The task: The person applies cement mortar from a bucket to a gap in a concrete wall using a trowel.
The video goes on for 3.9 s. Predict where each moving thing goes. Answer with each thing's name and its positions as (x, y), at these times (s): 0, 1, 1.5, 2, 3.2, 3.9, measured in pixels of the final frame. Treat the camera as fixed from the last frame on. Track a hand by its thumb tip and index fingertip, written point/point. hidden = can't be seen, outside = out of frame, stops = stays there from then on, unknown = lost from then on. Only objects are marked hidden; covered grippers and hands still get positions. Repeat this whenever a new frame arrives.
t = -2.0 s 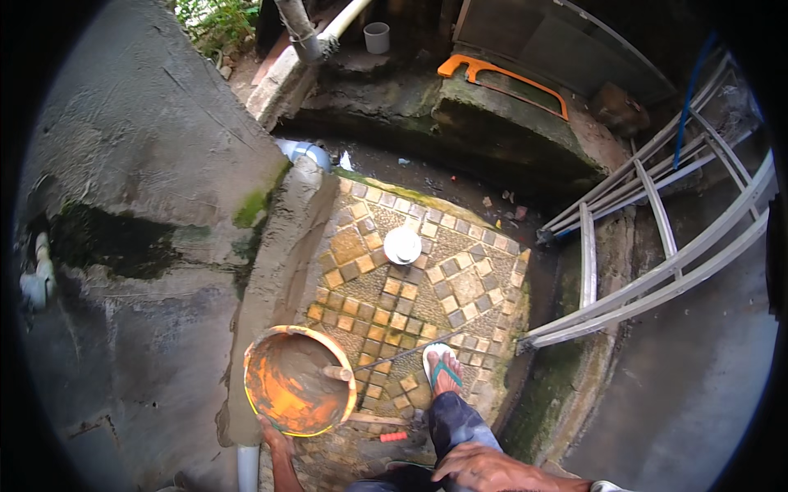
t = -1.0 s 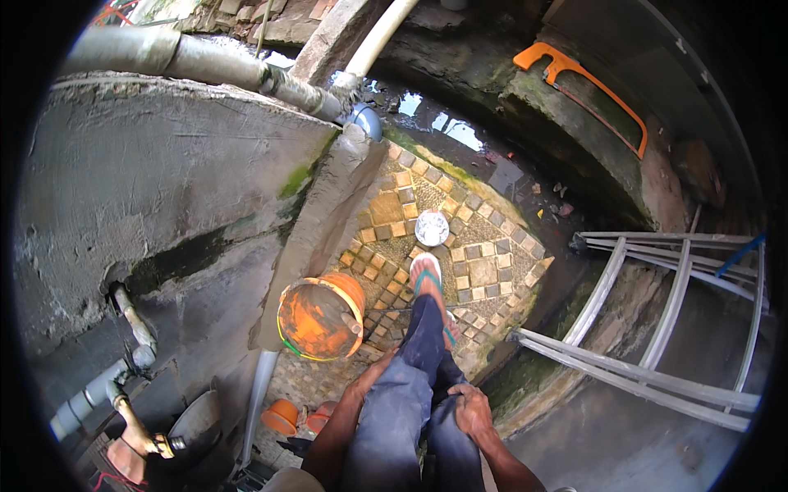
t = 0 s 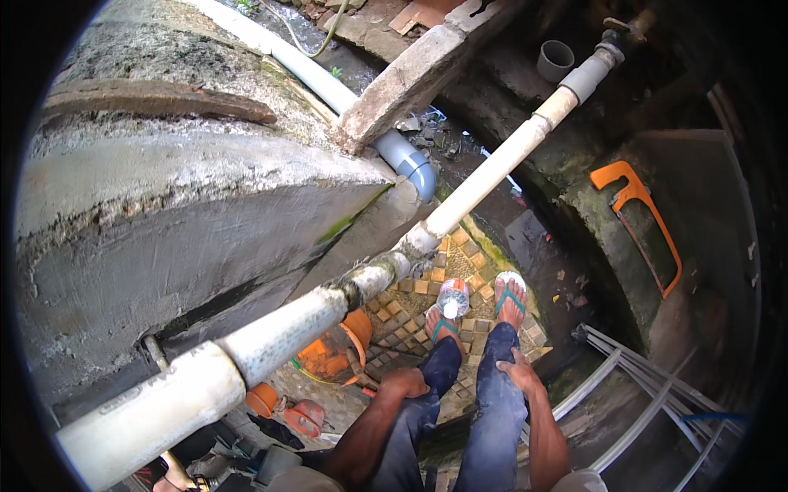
orange mortar bucket: (335, 348) (335, 348) (335, 348) (335, 348) (324, 338) (368, 317)
plastic bottle with white cap: (453, 299) (453, 299) (453, 299) (453, 299) (644, 236) (651, 240)
left hand: (428, 389)/(417, 378) (395, 300)/(393, 292) (407, 321)/(402, 313) (296, 370)/(288, 378) (295, 366)/(303, 354) (315, 347)/(326, 330)
right hand: (499, 365)/(517, 350) (498, 302)/(502, 302) (447, 271)/(440, 266) (459, 274)/(454, 268) (638, 236)/(670, 204) (506, 269)/(515, 240)

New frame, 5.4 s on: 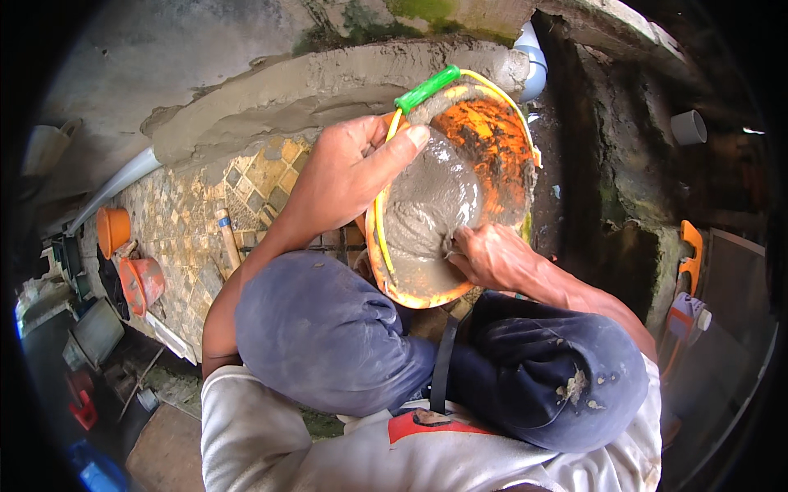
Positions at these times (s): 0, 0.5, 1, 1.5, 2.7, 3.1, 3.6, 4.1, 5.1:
orange mortar bucket: (449, 191) (439, 183) (348, 190) (339, 192) (429, 176) (444, 181) (452, 187) (449, 177) (347, 184)
wooden-handled trowel: (448, 246) (428, 246) (462, 169) (530, 48) (451, 142) (429, 198) (451, 226) (407, 230) (549, 46)
left hand: (418, 141)/(408, 156) (375, 117)/(369, 142) (255, 157)/(284, 153) (253, 161)/(284, 156) (374, 90)/(364, 121) (414, 96)/(387, 128) (443, 106)/(426, 124) (414, 91)/(405, 115) (259, 143)/(281, 144)
right hand: (466, 255)/(476, 245) (464, 284)/(467, 270) (539, 230)/(528, 219) (544, 84)/(541, 89) (488, 171)/(500, 167) (458, 210)/(464, 202) (469, 233)/(482, 226) (466, 258)/(471, 247) (544, 80)/(541, 85)

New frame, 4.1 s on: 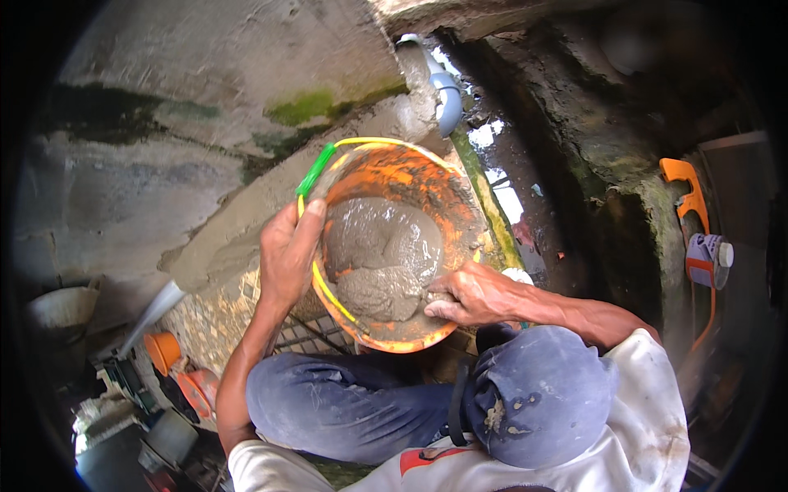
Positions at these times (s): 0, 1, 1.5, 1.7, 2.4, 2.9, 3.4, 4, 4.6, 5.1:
orange mortar bucket: (394, 246) (334, 272) (330, 280) (332, 277) (327, 280) (379, 253) (395, 253) (390, 253) (354, 260) (344, 272)
wooden-handled trowel: (396, 294) (445, 62) (447, 75) (461, 71) (450, 96) (426, 231) (423, 258) (429, 289) (410, 230) (460, 108)
left hand: (315, 204)/(323, 222) (250, 266)/(269, 259) (247, 272)/(265, 265) (248, 270)/(267, 263) (246, 272)/(265, 264) (293, 214)/(305, 223) (354, 188)/(342, 220) (351, 185)/(339, 217) (252, 249)/(272, 248) (253, 273)/(273, 267)
right hand: (435, 310)/(442, 296) (447, 106)/(450, 111) (458, 97)/(459, 104) (478, 78)/(468, 88) (471, 112)/(481, 128) (466, 247)/(461, 233) (473, 263)/(462, 250) (450, 297)/(449, 285) (476, 284)/(460, 263) (443, 161)/(452, 149)

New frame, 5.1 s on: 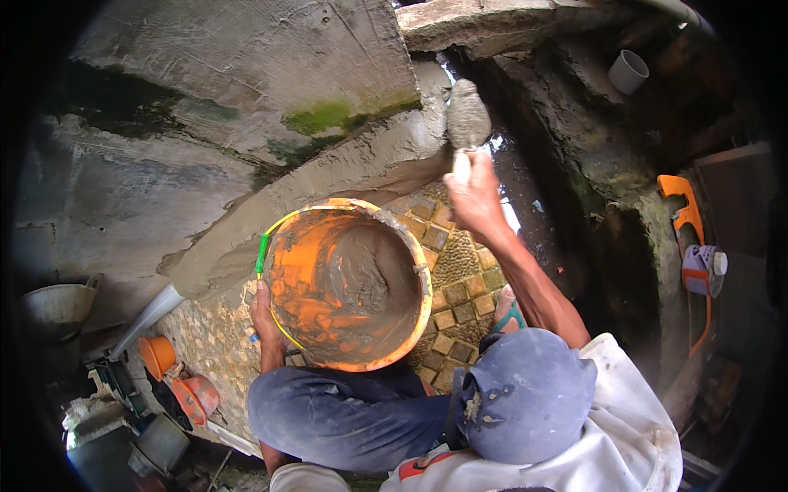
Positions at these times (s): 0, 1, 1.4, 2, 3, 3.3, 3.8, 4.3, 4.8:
orange mortar bucket: (347, 285) (336, 292) (336, 292) (343, 289) (399, 267) (408, 261) (403, 274) (409, 266) (322, 288)
wooden-handled trowel: (467, 125) (462, 120) (446, 129) (464, 211) (427, 294) (424, 292) (429, 268) (410, 312) (503, 204)
left hand: (256, 284)/(276, 278) (249, 291)/(270, 281) (253, 287)/(275, 277) (254, 285)/(276, 276) (342, 222)/(344, 235) (327, 221)/(332, 241) (355, 229)/(356, 245) (341, 223)/(337, 240) (246, 279)/(264, 275)
right hand: (449, 177)/(457, 165) (476, 138)/(476, 155) (453, 166)/(458, 168) (486, 260)/(490, 253) (453, 299)/(453, 288) (464, 303)/(457, 291) (479, 278)/(475, 270) (454, 327)/(460, 317) (531, 270)/(522, 250)

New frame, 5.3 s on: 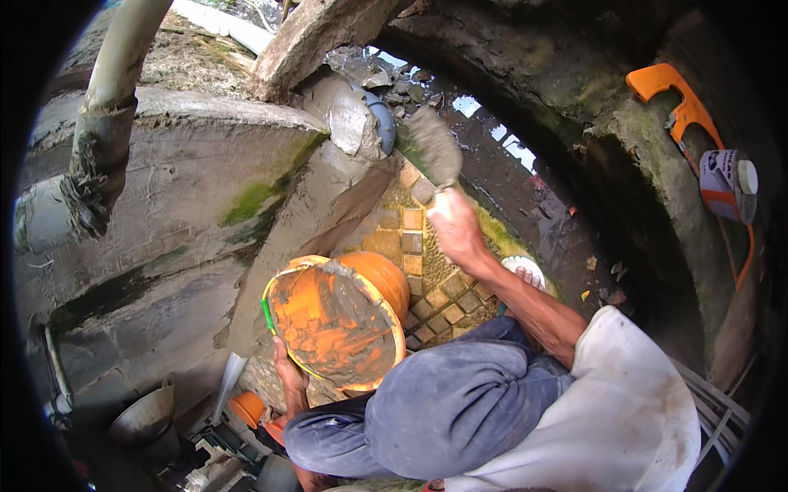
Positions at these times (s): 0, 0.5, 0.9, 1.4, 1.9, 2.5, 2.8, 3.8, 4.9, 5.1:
orange mortar bucket: (336, 320) (340, 323) (340, 324) (340, 322) (339, 323) (343, 322) (354, 303) (377, 289) (374, 303) (366, 304)
wooden-handled trowel: (437, 154) (434, 159) (413, 170) (383, 176) (386, 178) (311, 210) (392, 263) (407, 278) (421, 251) (433, 241)
left hand: (274, 336)/(290, 325) (275, 339)/(292, 327) (275, 338)/(292, 327) (276, 337)/(292, 325) (275, 337)/(293, 324) (278, 337)/(296, 323) (270, 323)/(286, 314) (297, 274)/(308, 293) (314, 277)/(317, 292) (318, 270)/(322, 283)
right hand: (433, 212)/(437, 206) (439, 209)/(436, 207) (427, 177)/(415, 196) (386, 185)/(370, 206) (383, 187)/(370, 208) (345, 243)/(356, 252) (414, 273)/(418, 255) (423, 253)/(423, 240) (462, 264)/(463, 261) (479, 242)/(476, 231)

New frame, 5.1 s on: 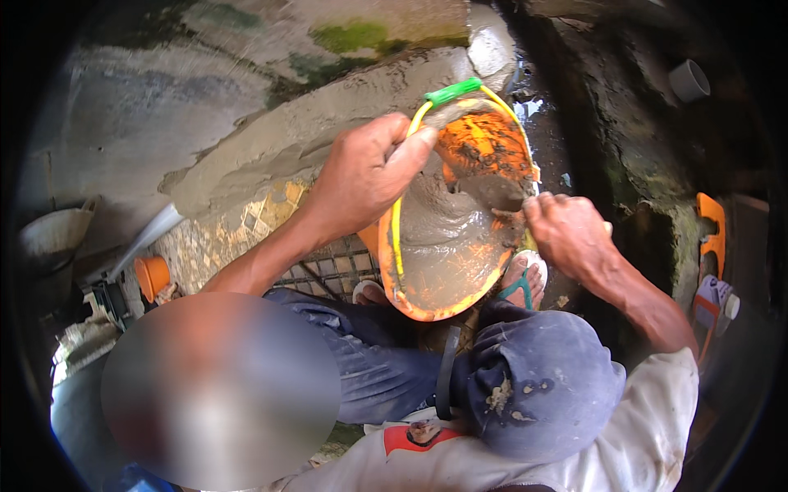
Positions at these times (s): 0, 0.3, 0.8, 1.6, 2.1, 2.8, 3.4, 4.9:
orange mortar bucket: (453, 209) (429, 219) (416, 222) (410, 221) (413, 210) (413, 230) (378, 262) (372, 227)
wooden-handled trowel: (499, 194) (499, 168) (510, 199) (438, 246) (434, 242) (497, 232) (458, 233) (411, 209)
left hand: (428, 141)/(406, 159) (446, 146)/(423, 156) (458, 163)/(435, 166) (412, 141)/(395, 161) (389, 138)/(371, 160) (446, 142)/(422, 162) (362, 207)/(351, 225) (305, 188)/(298, 206)
right hand: (542, 221)/(542, 210) (521, 193)/(520, 181) (521, 223)/(522, 210) (459, 254)/(467, 262) (484, 249)/(477, 229) (505, 238)/(516, 231) (477, 237)/(483, 229) (469, 225)/(467, 211)

